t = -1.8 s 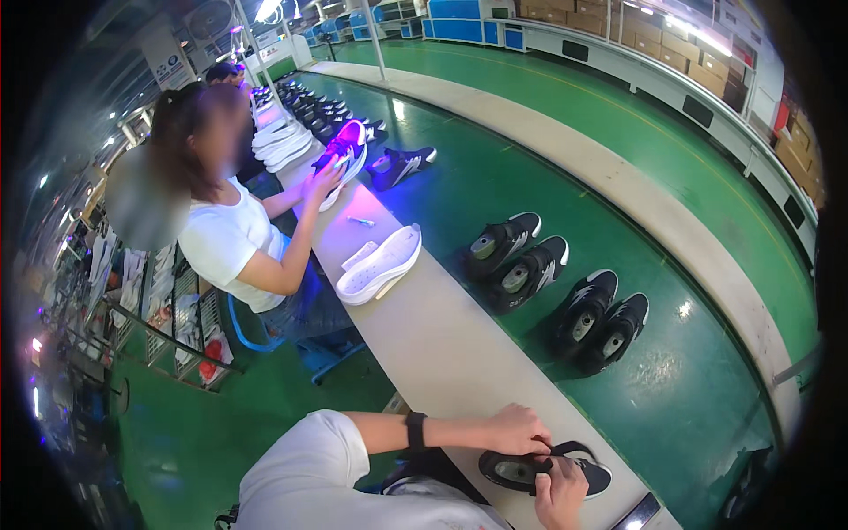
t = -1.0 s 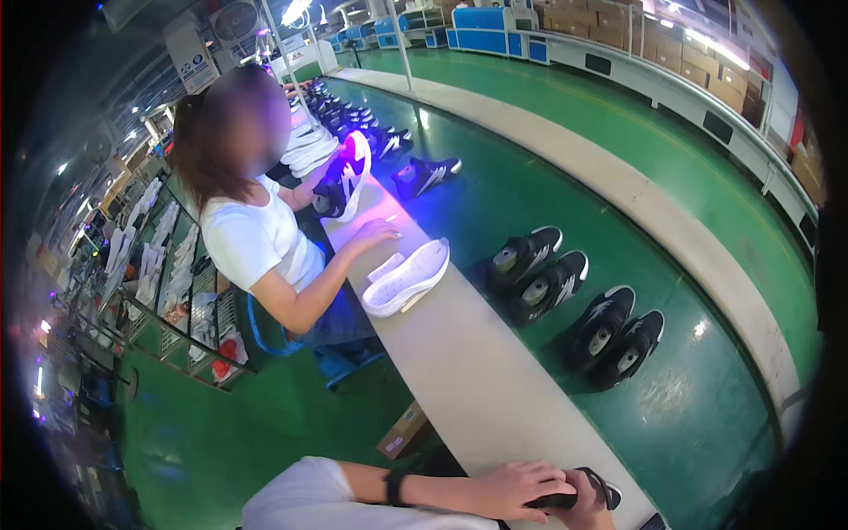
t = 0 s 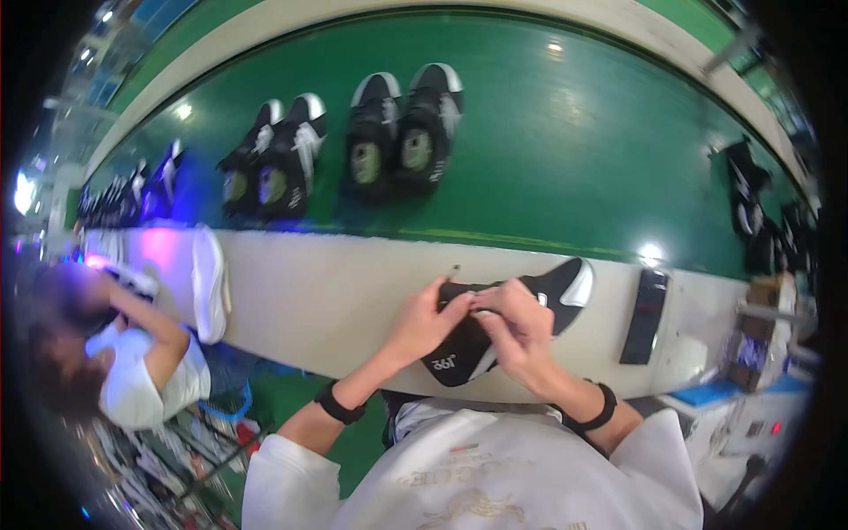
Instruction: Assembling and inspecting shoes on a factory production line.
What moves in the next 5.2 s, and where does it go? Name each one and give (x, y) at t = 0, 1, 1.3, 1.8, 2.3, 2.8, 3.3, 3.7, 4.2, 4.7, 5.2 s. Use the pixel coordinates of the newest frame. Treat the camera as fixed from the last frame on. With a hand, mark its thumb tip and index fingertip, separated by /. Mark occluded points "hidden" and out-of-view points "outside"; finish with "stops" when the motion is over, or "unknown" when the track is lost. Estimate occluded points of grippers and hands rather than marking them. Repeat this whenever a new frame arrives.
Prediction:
black and white strapped shoe: (510, 318) (347, 293) (347, 293) (347, 293) (347, 293) (347, 293) (347, 293) (347, 293) (347, 293) (347, 293) (368, 285)
black and white strapped shoe: (745, 185) (733, 178) (754, 174) (600, 151) (483, 371) (494, 362) (496, 370) (490, 367) (487, 363) (486, 353) (398, 380)
left hand: (466, 301)/(453, 289) (462, 325)/(455, 287) (480, 324)/(459, 282) (481, 300)/(460, 253) (483, 363)/(496, 327) (465, 351)/(462, 344) (458, 399)/(469, 383) (494, 372)/(488, 349) (492, 382)/(477, 371) (476, 377)/(471, 367) (404, 414)/(388, 405)
right hand: (479, 315)/(478, 304) (726, 187)/(748, 189) (746, 183)/(764, 186) (618, 193)/(614, 155) (533, 353)/(498, 331) (523, 364)/(491, 333) (500, 366)/(479, 339) (523, 367)/(491, 340) (486, 327)/(506, 319) (437, 313)/(445, 303) (348, 296)/(353, 273)

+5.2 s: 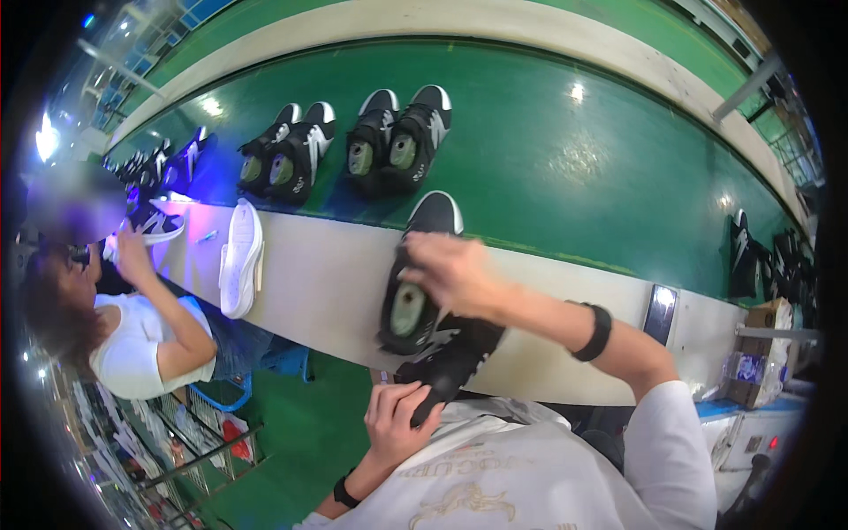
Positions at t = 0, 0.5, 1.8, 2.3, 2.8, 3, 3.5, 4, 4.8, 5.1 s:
black and white strapped shoe: (421, 272) (548, 174) (495, 165) stops
black and white strapped shoe: (448, 360) (464, 212) (452, 149) stops
black and white strapped shoe: (745, 258) (745, 258) (668, 216) (514, 312) (547, 318) (552, 319) (549, 315) (540, 311) (525, 322) (530, 327)
left hand: (435, 404)/(425, 392) (478, 243)/(469, 210) (454, 287)/(444, 250) (468, 336)/(459, 311) (458, 291)/(461, 292) (457, 342)/(466, 320) (463, 294)/(463, 280) (428, 303)/(426, 302) (466, 384)/(478, 385) (503, 368)/(510, 326)
right hand: (406, 276)/(414, 256) (554, 182)/(544, 154) (674, 221)/(661, 227) (484, 399)/(492, 369) (479, 364)/(487, 333) (478, 358)/(477, 332) (488, 326)/(474, 324) (466, 327)/(481, 319) (501, 363)/(492, 315) (553, 325)/(539, 303)

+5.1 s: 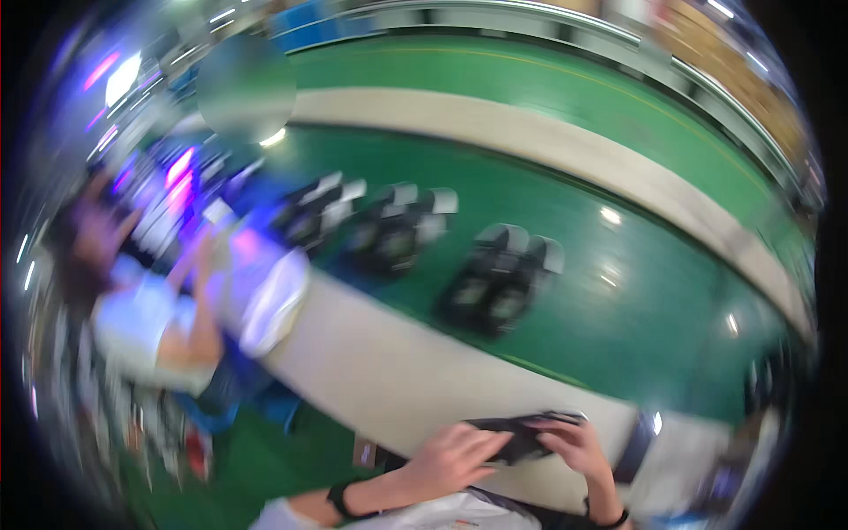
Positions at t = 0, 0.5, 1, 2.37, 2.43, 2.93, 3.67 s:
black and white strapped shoe: (523, 439) (500, 452) (508, 452) (521, 441) (517, 440) (523, 435) (519, 406)
left hand: (492, 469)/(507, 435) (521, 469)/(518, 450) (527, 481)/(521, 466) (459, 496)/(467, 503) (454, 497)/(461, 505) (481, 464)/(480, 434) (474, 384)/(472, 373)
right hand: (544, 440)/(536, 420) (563, 407)/(558, 399) (563, 407)/(558, 398) (519, 473)/(518, 433) (498, 471)/(493, 432) (484, 454)/(489, 433) (496, 384)/(500, 379)

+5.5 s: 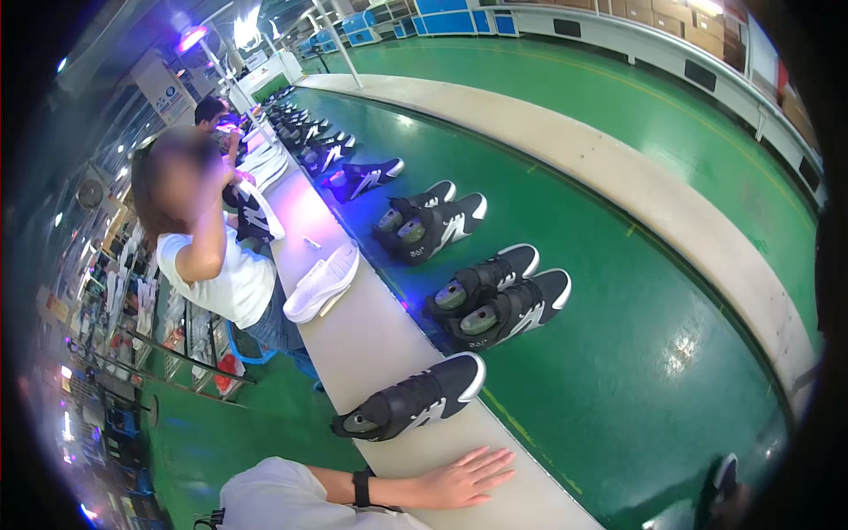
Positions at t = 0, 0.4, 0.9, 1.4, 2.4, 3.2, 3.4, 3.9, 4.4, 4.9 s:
black and white strapped shoe: (719, 493) (678, 411) (659, 407) (491, 497) (446, 503) (444, 511) (444, 513) (462, 516) (454, 505) (450, 506)
left hand: (490, 499)/(515, 469) (501, 494)/(527, 468) (463, 499)/(483, 480) outside/(487, 489) outside/(457, 477) (445, 472)/(456, 484) (425, 519)/(452, 492) outside/(480, 494) (458, 485)/(450, 481) outside
right hand: (719, 504)/(734, 496) (711, 402)/(729, 377) (660, 421)/(668, 418) outside outside outside/(457, 513) outside/(451, 513) (444, 529)/(452, 521) (437, 524)/(453, 505) outside/(454, 495)

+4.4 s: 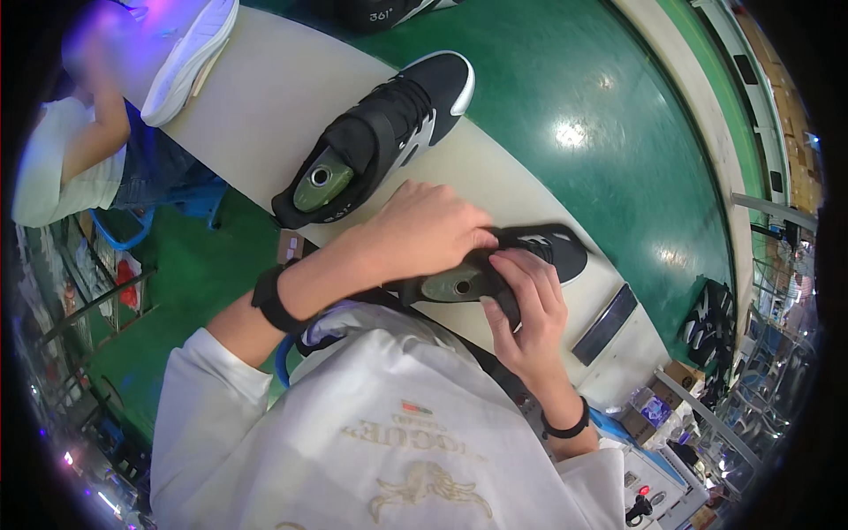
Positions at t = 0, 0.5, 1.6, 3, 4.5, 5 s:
black and white strapped shoe: (374, 138) (374, 138) (374, 138) (374, 138) (475, 207) (469, 211)
black and white strapped shoe: (488, 265) (487, 269) (505, 263) (550, 295) (535, 228) (516, 254)
left hand: (477, 236)/(461, 235) (436, 343)/(458, 326) (466, 285)/(498, 272) (527, 299)/(545, 291) (516, 214)/(501, 224) (499, 260)/(503, 249)
right hand: (481, 301)/(497, 262) (509, 330)/(491, 247) (539, 322)/(550, 297) (541, 320)/(577, 287) (554, 274)/(536, 241) (514, 289)/(510, 285)

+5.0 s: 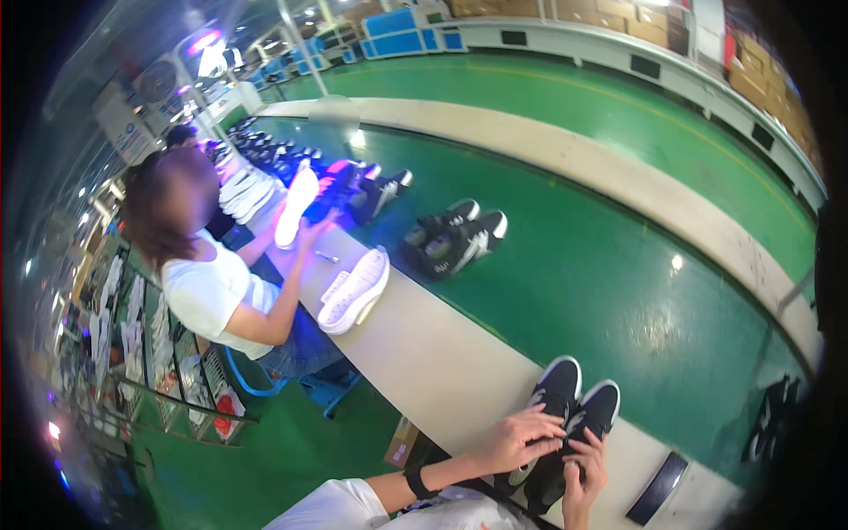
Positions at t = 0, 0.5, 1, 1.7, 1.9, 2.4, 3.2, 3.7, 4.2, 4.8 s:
black and white strapped shoe: (541, 417) (530, 411) (528, 415) (518, 401) (520, 372) (557, 290) stops
black and white strapped shoe: (576, 444) (567, 438) (569, 443) (557, 435) (559, 400) (595, 303) stops
black and white strapped shoe: (766, 424) (766, 424) (766, 424) (766, 424) (766, 424) (759, 393) (720, 368) (576, 456) stops
left hand: (556, 444)/(560, 437) (557, 408)/(547, 422) (562, 407)/(550, 422) (527, 460)/(526, 407) (537, 414)/(535, 366) (502, 443)/(521, 405) (520, 444)/(530, 405) (518, 439)/(531, 434) (551, 422)/(545, 417) (504, 481)/(509, 488)
right hand: (568, 463)/(566, 461) (577, 429)/(565, 438) (589, 430)/(573, 435) (530, 478)/(581, 439) (541, 432)/(593, 399) (743, 407)/(754, 417) (699, 390)/(705, 388) (560, 479)/(572, 440) (561, 477)/(560, 445) (554, 467)/(558, 450)

